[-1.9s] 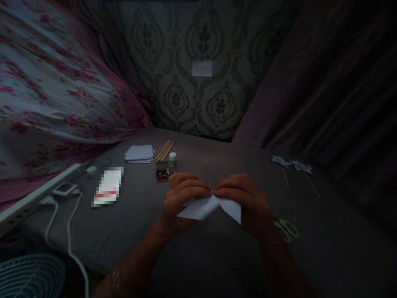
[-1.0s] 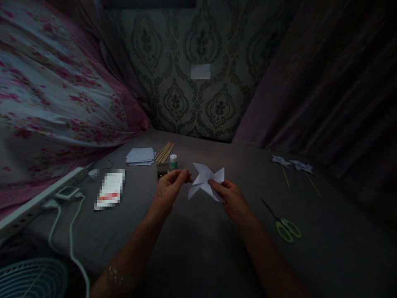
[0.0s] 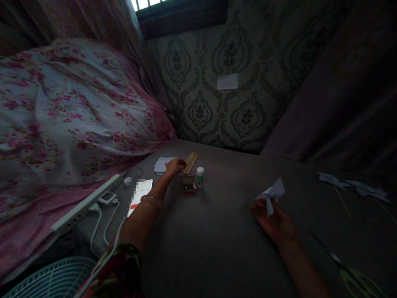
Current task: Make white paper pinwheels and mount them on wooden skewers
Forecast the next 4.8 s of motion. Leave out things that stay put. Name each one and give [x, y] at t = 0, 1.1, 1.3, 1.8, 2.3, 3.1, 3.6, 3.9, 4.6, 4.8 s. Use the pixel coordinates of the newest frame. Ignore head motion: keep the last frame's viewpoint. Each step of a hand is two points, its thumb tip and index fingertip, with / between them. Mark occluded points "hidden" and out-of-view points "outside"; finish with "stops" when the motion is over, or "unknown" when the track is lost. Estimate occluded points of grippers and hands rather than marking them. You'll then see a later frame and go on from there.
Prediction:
white paper pinwheel: [271, 195] [261, 194] [260, 194] [260, 193] [272, 199] [277, 243] [280, 268] [278, 267] [273, 260] [263, 236]
wooden skewer: hidden hidden hidden [200, 138] [252, 166] [262, 273] outside outside outside [240, 294]
left hand: [186, 167]/[187, 166] [196, 168]/[194, 163] [194, 166]/[193, 162] [201, 147]/[200, 149] [254, 188]/[247, 189] [268, 244]/[267, 235] [254, 257]/[262, 249] [256, 256]/[261, 247] [254, 249]/[263, 245] [261, 240]/[259, 231]
right hand: [270, 199]/[269, 199] [261, 199]/[262, 199] [262, 199]/[261, 199] [265, 198]/[265, 197] [278, 201]/[271, 197] [278, 240]/[278, 232] [284, 263]/[279, 256] [282, 255]/[276, 251] [279, 252]/[269, 246] [268, 233]/[264, 230]

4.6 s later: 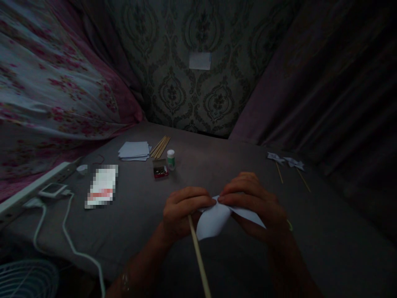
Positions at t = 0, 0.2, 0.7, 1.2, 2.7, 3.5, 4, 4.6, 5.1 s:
white paper pinwheel: [221, 214] [217, 199] [214, 181] [239, 165] [253, 172] [259, 174] stops
wooden skewer: [197, 248] [195, 245] [191, 166] [205, 160] [224, 181] [231, 185] stops
left hand: [208, 209]/[216, 205] [214, 202]/[214, 197] [215, 181]/[211, 181] [206, 167]/[209, 175] [220, 194]/[221, 196] [223, 198]/[225, 204] [224, 198]/[224, 204] [223, 198]/[224, 204] [220, 198]/[222, 201]
right hand: [226, 208]/[218, 204] [221, 197]/[218, 194] [215, 183]/[214, 177] [241, 168]/[238, 168] [255, 167]/[249, 168] [256, 163]/[251, 172] [256, 163]/[252, 171] stops

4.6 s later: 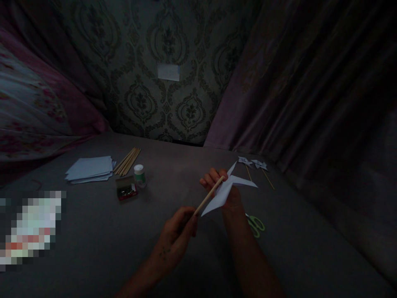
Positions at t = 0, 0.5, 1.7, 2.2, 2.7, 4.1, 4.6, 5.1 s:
white paper pinwheel: [227, 186] [226, 186] [196, 179] [198, 181] [200, 179] [194, 172] [195, 170] [196, 169]
wooden skewer: [204, 201] [205, 199] [190, 201] [190, 208] [191, 207] [186, 203] [187, 201] [183, 193]
left hand: [197, 217]/[199, 223] [194, 217]/[197, 219] [193, 208]/[189, 212] [194, 209]/[191, 212] [196, 210]/[193, 212] [192, 207]/[190, 209] [192, 206]/[189, 207] [185, 202]/[184, 201]

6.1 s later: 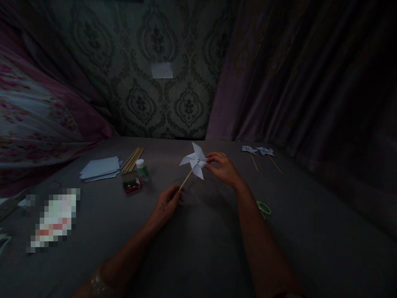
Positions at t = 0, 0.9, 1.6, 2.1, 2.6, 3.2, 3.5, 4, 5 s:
white paper pinwheel: [196, 161] [197, 161] [199, 166] [191, 158] [190, 155] [192, 159] [193, 159] [195, 158] [177, 149]
right hand: [205, 166]/[206, 165] [207, 164]/[206, 157] [204, 173]/[197, 157] [209, 154]/[206, 154] [190, 155]/[194, 155] [187, 159]/[194, 152] [187, 159]/[194, 152] [190, 161]/[196, 151] [183, 176]/[185, 177]

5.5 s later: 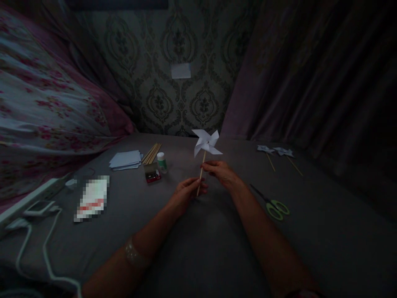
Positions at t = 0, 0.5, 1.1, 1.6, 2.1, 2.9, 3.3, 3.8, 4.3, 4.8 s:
white paper pinwheel: [207, 142] [202, 141] [208, 141] [216, 143] [221, 147] [221, 148] [225, 150] [209, 141] [197, 136] [201, 141]
wooden skewer: [201, 173] [200, 170] [204, 172] [208, 172] [210, 174] [211, 175] [213, 176] [203, 170] [198, 167] [201, 170]
left hand: [203, 180]/[204, 181] [203, 181]/[204, 182] [206, 184]/[207, 185] [208, 186]/[209, 187] [210, 188]/[210, 190] [210, 189]/[210, 190] [210, 190]/[211, 191] [204, 183]/[205, 184] [203, 180]/[203, 179] [206, 184]/[206, 182]
right hand: [201, 165]/[201, 166] [220, 156]/[219, 152] [230, 157]/[222, 152] [244, 154]/[233, 149] [248, 154]/[238, 147] [243, 161]/[232, 158] [248, 157]/[237, 143] [225, 168]/[217, 168] [210, 171]/[210, 172] [204, 178]/[201, 178]

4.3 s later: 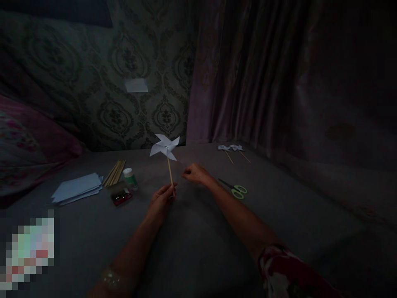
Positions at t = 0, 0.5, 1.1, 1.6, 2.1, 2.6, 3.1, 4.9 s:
white paper pinwheel: [165, 147] [170, 150] [174, 152] [186, 152] [182, 152] [185, 152] [204, 150] [208, 147]
wooden skewer: [171, 175] [175, 177] [178, 177] [184, 181] [182, 180] [184, 179] [205, 165] [213, 156]
left hand: [177, 185]/[177, 185] [181, 188]/[181, 187] [184, 191]/[183, 190] [187, 193]/[187, 192] [186, 192]/[186, 191] [187, 192]/[186, 192] [186, 192]/[185, 194] [185, 192]/[184, 195]
right hand: [183, 176]/[183, 178] [179, 184]/[176, 185] [178, 185]/[178, 187] [206, 159]/[202, 146] [197, 168]/[196, 162] [181, 179]/[181, 181] [203, 166]/[203, 168] [217, 161]/[217, 161]

